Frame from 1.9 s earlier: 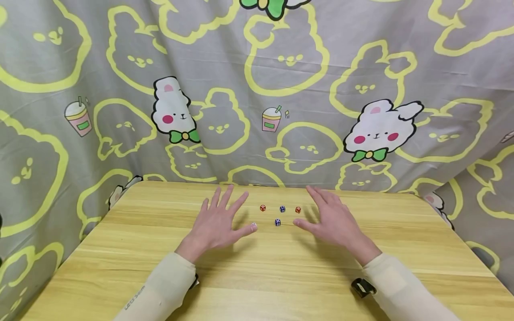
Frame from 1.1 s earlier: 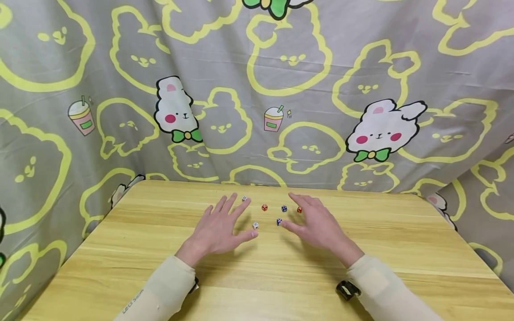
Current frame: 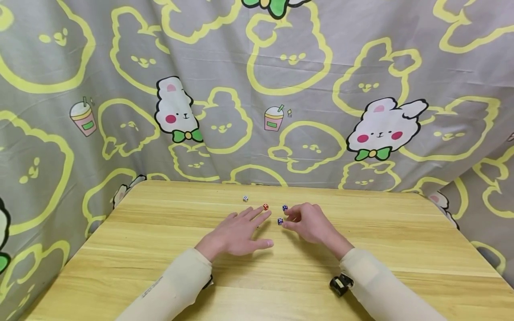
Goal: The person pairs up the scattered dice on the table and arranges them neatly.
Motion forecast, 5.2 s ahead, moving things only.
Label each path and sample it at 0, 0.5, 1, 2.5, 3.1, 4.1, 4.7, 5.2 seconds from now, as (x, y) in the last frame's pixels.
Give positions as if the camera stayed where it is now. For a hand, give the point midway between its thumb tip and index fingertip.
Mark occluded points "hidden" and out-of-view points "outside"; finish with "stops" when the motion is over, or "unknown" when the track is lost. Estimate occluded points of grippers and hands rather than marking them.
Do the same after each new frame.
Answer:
blue die: (280, 221) (280, 221) (280, 222) (282, 235) (282, 242) (282, 263) (283, 268) (282, 268)
right hand: (284, 220) (283, 223) (282, 223) (283, 239) (283, 248) (284, 271) (284, 276) (285, 275)

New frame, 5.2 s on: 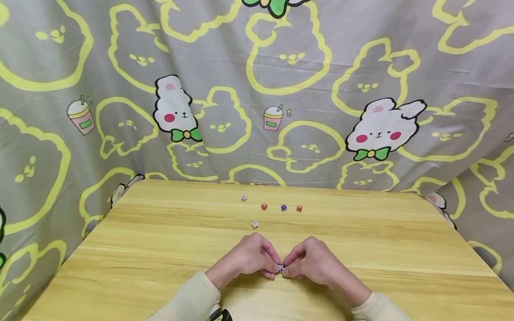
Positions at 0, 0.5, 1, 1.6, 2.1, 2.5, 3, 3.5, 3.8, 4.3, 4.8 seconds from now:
right hand: (283, 275) (283, 275) (284, 273) (283, 273) (287, 258) (293, 238) (294, 220) (293, 207) (292, 204) (289, 205) (287, 208)

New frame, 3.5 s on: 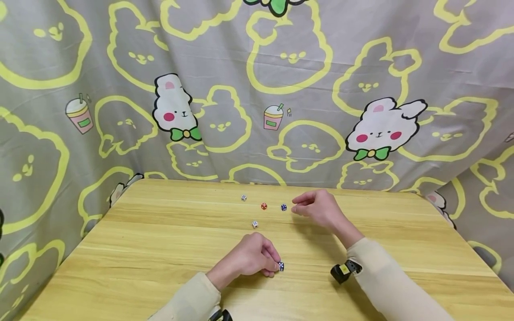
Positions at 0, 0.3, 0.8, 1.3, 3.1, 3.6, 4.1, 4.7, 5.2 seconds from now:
right hand: (293, 207) (292, 204) (289, 205) (287, 208) (284, 211) (284, 211) (284, 210) (285, 212) (288, 215)

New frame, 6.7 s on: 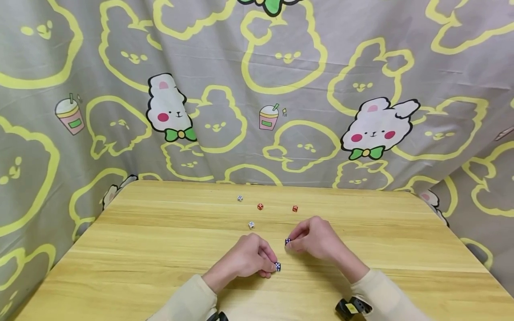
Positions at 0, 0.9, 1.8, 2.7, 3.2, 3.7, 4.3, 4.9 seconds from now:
blue die: (288, 242) (286, 263) (284, 266) stops
left hand: (276, 271) (276, 270) (276, 271) (276, 271) (276, 271) (276, 271) (271, 260) (257, 233)
right hand: (288, 247) (288, 270) stops

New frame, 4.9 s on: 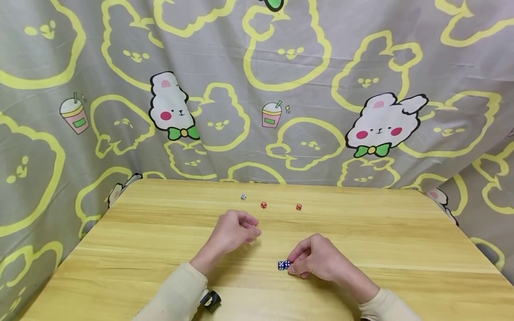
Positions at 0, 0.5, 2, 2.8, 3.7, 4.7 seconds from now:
white die: (254, 223) (254, 223) (256, 225) (268, 236) (279, 246) (278, 248)
left hand: (260, 232) (253, 222) (257, 230) (268, 241) (279, 253) (278, 255)

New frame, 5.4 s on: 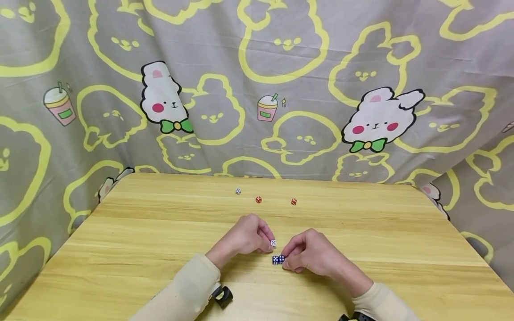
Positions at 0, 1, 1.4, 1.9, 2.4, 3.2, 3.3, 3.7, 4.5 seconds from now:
right hand: (283, 265) (283, 264) (291, 243) (289, 207) (270, 189) (250, 186) (249, 187) (242, 192) (237, 194)

